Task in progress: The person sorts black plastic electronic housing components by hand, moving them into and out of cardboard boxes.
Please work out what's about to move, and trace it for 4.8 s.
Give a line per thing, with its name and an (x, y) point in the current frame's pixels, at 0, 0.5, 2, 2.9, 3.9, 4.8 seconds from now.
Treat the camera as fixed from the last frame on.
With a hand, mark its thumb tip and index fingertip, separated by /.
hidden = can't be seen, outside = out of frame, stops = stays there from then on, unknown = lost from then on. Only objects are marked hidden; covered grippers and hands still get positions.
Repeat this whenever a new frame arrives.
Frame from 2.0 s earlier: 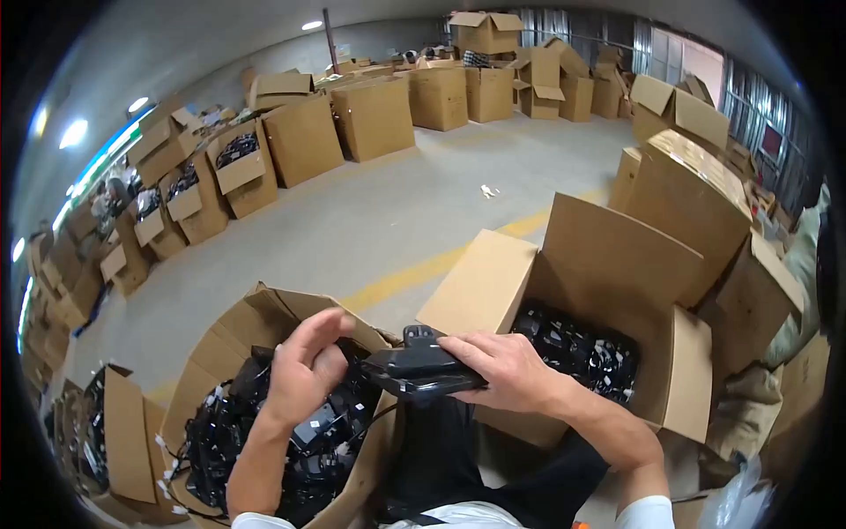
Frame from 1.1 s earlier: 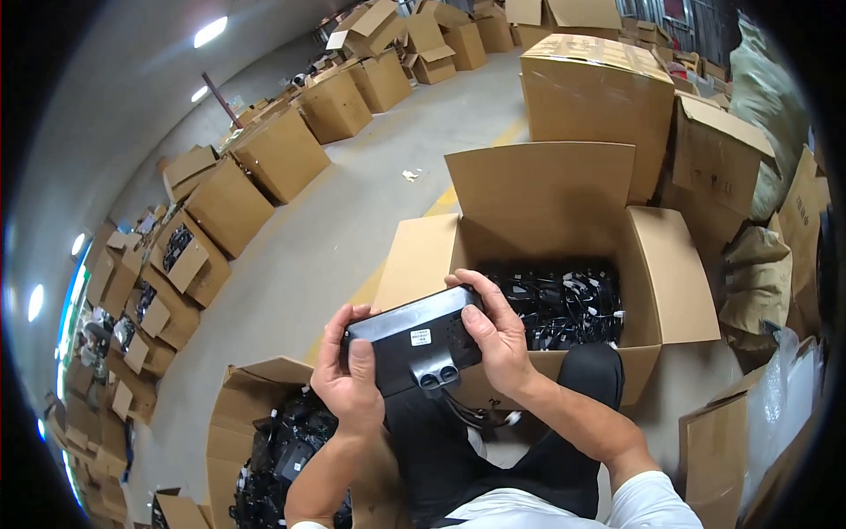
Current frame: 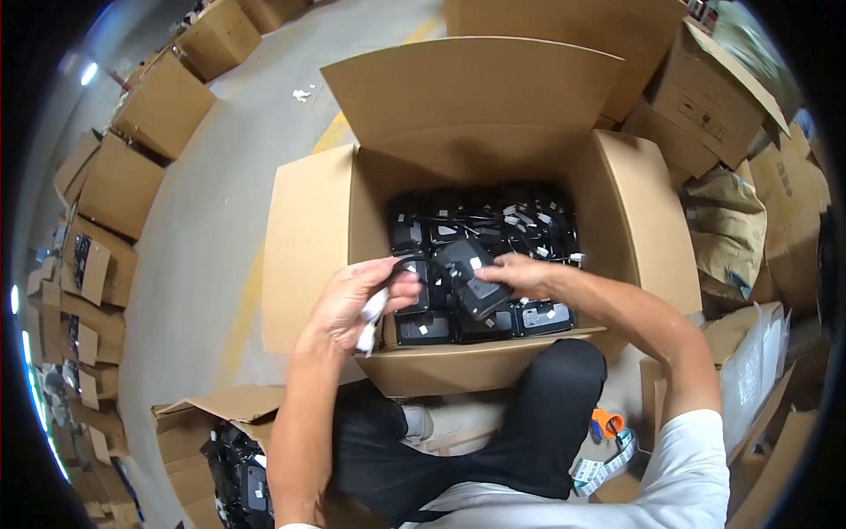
black plastic housing pair with cable: (473, 278) (455, 277) hidden hidden hidden (443, 272)
black plastic housing with cable: hidden hidden (226, 513) (277, 489) (243, 473) (497, 249)
left hand: (386, 259)/(400, 261) (364, 245)/(364, 237) outside/(223, 525) (227, 479)/(224, 476) (203, 520)/(162, 455) (390, 263)/(402, 257)
right hand: (475, 272)/(477, 279) (450, 286)/(467, 287) (255, 503)/(230, 459) (277, 482)/(261, 436) (325, 437)/(314, 396) (508, 238)/(503, 250)

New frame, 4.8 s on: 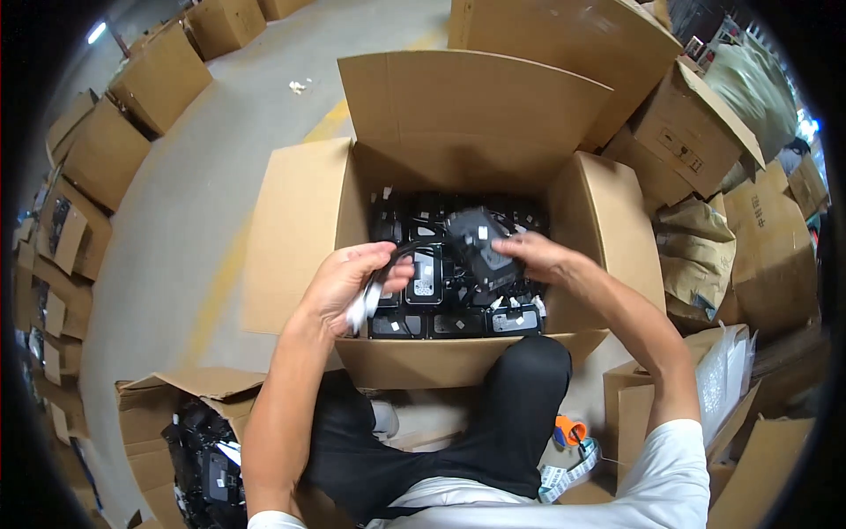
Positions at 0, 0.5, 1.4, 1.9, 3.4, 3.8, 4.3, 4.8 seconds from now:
black plastic housing with cable: (482, 249) (468, 278) hidden hidden hidden hidden hidden hidden
black plastic housing with cable: hidden hidden (222, 458) (169, 469) (227, 467) (177, 528) (190, 482) (242, 425)
left hand: (386, 247)/(395, 245) (404, 240)/(406, 239) (235, 471)/(209, 463) (181, 462)/(176, 456) outside/(194, 528) (147, 517)/(132, 499) (204, 506)/(175, 453) (148, 424)/(176, 385)
right hand: (493, 241)/(485, 253) (472, 281)/(473, 290) (518, 257)/(521, 260) (265, 465)/(227, 445) (244, 479)/(218, 452) outside outside (255, 430)/(261, 299)

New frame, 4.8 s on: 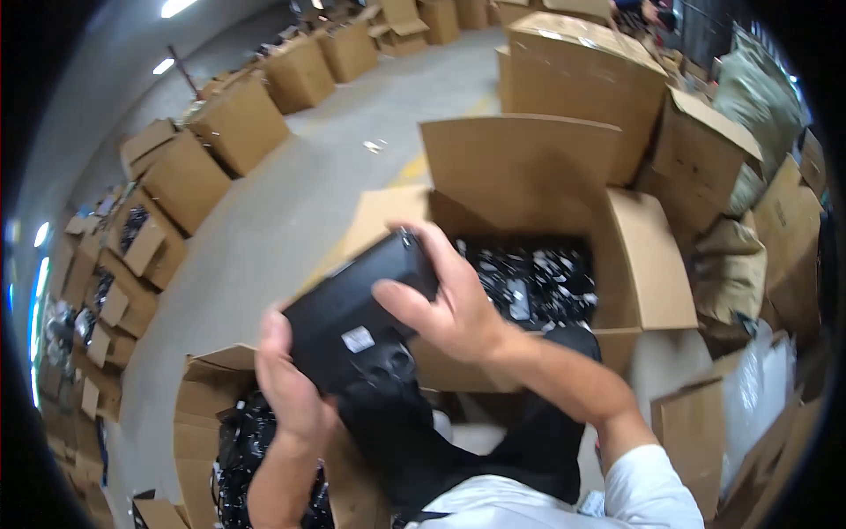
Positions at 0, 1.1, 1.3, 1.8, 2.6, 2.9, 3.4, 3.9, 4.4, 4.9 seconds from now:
black plastic housing with cable: (357, 315) (554, 315) (562, 317) (550, 320) hidden hidden hidden hidden hidden (547, 305)
black plastic housing with cable: hidden hidden hidden hidden hidden (229, 488) (202, 480) (239, 401) (301, 396) (339, 386)
left hand: (272, 315)/(305, 296) (500, 275)/(502, 270) (505, 298)/(511, 293) (515, 326)/(519, 314) (373, 386)/(360, 348) (238, 490)/(216, 485) (203, 486)/(195, 478) (208, 417)/(217, 397) (241, 391)/(259, 369) (307, 387)/(302, 366)
right hand: (381, 291)/(395, 234) (557, 307)/(559, 320) (563, 311)/(566, 320) (551, 320)/(555, 326) (581, 299)/(586, 289) (581, 292)/(585, 288) (518, 319)/(517, 305) (276, 362)/(273, 351) (321, 329)/(319, 327) (358, 278)/(356, 299)

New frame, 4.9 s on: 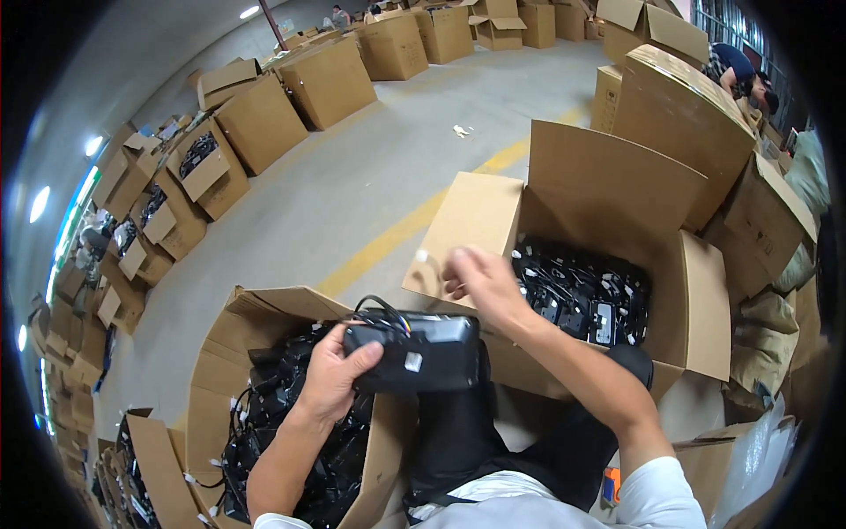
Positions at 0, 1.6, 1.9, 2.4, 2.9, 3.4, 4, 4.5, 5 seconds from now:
black plastic housing with cable: (412, 353) (641, 337) (633, 353) (631, 321) (624, 334) (623, 332) hidden hidden hidden
film-covered black housing: hidden hidden hidden hidden hidden hidden hidden (327, 421) (247, 405)
left hand: (381, 348)/(376, 325) (624, 286)/(623, 294) (635, 308)/(636, 318) (634, 257)/(625, 271) (564, 217)/(557, 219) (493, 223)/(490, 227) (306, 290)/(305, 279) (332, 406)/(322, 401) (207, 394)/(210, 385)
right hand: (454, 250)/(443, 271) (647, 331)/(645, 337) (638, 344)/(632, 355) (631, 326)/(632, 332) (630, 331)/(639, 336) (628, 329)/(628, 335) (635, 347)/(632, 316) (610, 327)/(608, 304) (389, 362)/(372, 329)

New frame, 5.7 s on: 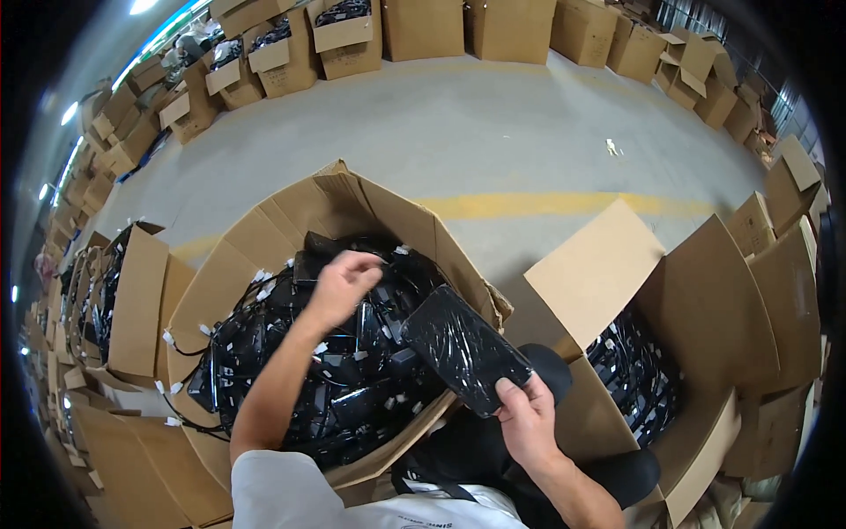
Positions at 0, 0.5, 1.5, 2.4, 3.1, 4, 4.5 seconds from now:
film-covered black housing: (468, 350) (520, 340) (625, 359) hidden hidden hidden hidden
black plastic housing with white label: hidden (281, 235) (604, 392) (658, 402) (567, 375) hidden hidden
left hand: (380, 281)/(380, 265) (240, 222)/(252, 223) (580, 369)/(567, 270) (686, 322)/(689, 290) (672, 310)/(676, 289) (690, 325)/(686, 311) (554, 285)/(554, 263)
right hand: (501, 383)/(494, 364) (560, 368)/(551, 348) (632, 417)/(626, 375) (657, 409)/(675, 402) (589, 377)/(594, 386) (603, 337)/(613, 330) (618, 362)/(620, 351)

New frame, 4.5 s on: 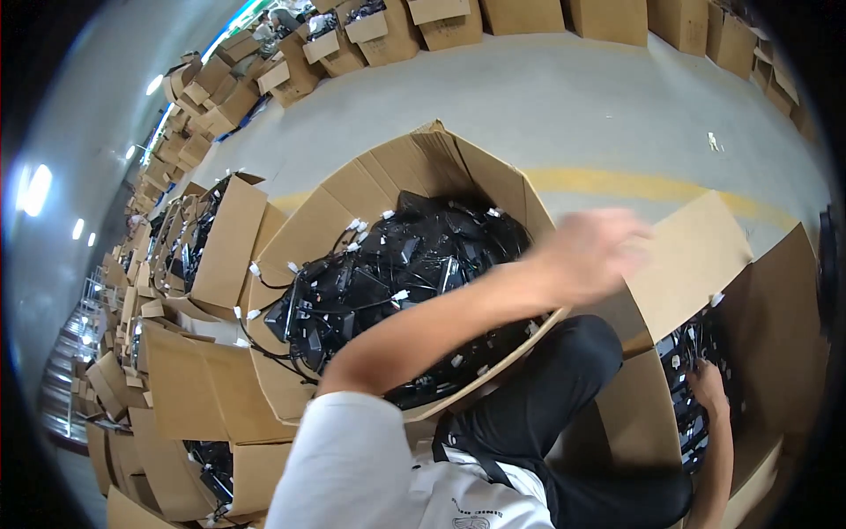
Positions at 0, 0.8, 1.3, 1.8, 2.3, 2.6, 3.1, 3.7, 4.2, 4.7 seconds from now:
film-covered black housing: hidden (488, 335) (577, 311) (585, 343) (644, 343) (693, 341) (789, 427) hidden hidden hidden
black plastic housing with white label: hidden (298, 351) (331, 334) (345, 365) (569, 473) (731, 518) hidden (655, 426) hidden hidden
left hand: (637, 260)/(640, 238) (442, 352)/(450, 331) (331, 339)/(313, 302) (358, 366)/(349, 344) (505, 325)/(512, 264) (625, 397)/(620, 233) (742, 397)/(780, 335) (682, 359)/(705, 341) (442, 240)/(437, 216) (339, 291)/(341, 254)
right hand: (691, 376)/(696, 365) (543, 321)/(529, 306) (627, 325)/(615, 313) (630, 363)/(628, 335) (590, 393)/(615, 331) (711, 391)/(692, 364) unknown

